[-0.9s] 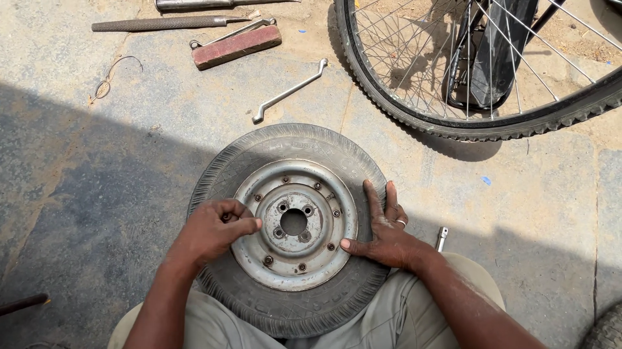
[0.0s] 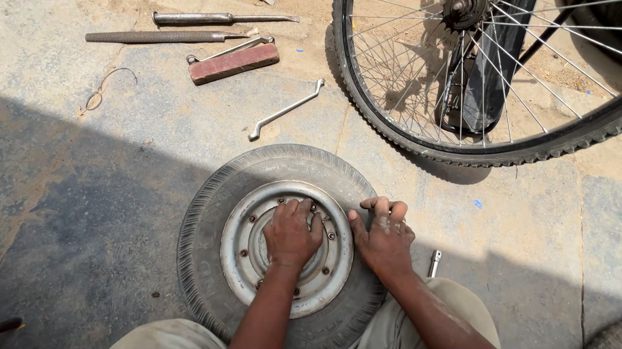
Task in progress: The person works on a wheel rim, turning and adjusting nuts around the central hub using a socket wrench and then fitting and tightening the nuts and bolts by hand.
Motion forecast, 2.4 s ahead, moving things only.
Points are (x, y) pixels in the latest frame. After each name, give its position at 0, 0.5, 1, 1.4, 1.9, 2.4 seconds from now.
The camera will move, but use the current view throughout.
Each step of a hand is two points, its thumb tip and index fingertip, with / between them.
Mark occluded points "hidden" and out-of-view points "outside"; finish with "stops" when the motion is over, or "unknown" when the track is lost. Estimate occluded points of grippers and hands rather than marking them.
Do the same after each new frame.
right hand: (347, 215)/(366, 197) (330, 170)/(344, 158) stops

